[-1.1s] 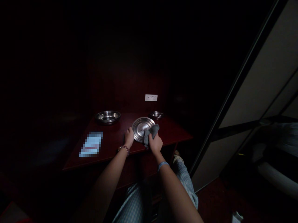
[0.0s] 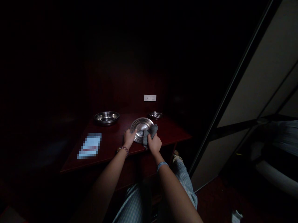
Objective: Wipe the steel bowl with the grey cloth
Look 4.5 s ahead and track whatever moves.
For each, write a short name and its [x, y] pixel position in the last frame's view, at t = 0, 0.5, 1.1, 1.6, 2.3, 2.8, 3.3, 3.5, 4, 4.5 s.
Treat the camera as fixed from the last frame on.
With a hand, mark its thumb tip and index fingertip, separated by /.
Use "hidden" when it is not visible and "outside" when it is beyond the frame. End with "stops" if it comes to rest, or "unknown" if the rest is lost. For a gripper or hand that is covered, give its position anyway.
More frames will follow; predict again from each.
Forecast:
shallow steel bowl: [142, 131] [142, 131] [145, 128] [145, 127] [143, 129] [146, 126] [143, 129] [142, 131] stops
left hand: [136, 130]/[137, 130] [134, 127]/[136, 129] [140, 129]/[139, 127] [140, 133]/[142, 129] [135, 130]/[135, 130] [145, 136]/[143, 128] [137, 130]/[137, 129] [134, 129]/[135, 129] [133, 127]/[136, 128] [133, 127]/[135, 128]

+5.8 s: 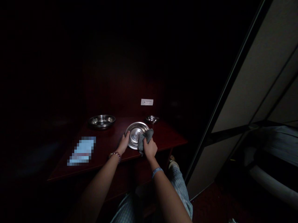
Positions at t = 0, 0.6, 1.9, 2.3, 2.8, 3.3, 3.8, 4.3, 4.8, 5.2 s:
left hand: [129, 131]/[131, 131] [129, 130]/[131, 131] [130, 134]/[131, 133] [131, 134]/[131, 133] [131, 133]/[131, 132] [134, 130]/[133, 131] [136, 131]/[134, 131] [134, 129]/[134, 131] [140, 134]/[137, 131] [139, 135]/[137, 131]
right hand: [146, 138]/[147, 139] [146, 138]/[147, 139] [146, 138]/[147, 139] [146, 138]/[147, 139] [146, 138]/[147, 139] [146, 138]/[148, 138] [146, 138]/[147, 139] [143, 136]/[147, 137] [140, 136]/[149, 134] [139, 137]/[149, 134]

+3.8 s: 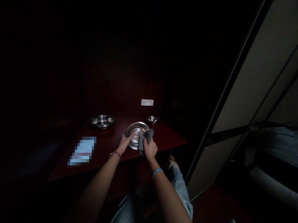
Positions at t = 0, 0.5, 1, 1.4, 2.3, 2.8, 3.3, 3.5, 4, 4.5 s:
right hand: [146, 138]/[147, 139] [143, 136]/[148, 137] [141, 136]/[150, 134] [139, 137]/[149, 134] [139, 137]/[148, 135] [140, 136]/[148, 135] [139, 137]/[148, 135] [139, 137]/[148, 135] [143, 135]/[148, 136] [142, 135]/[148, 136]

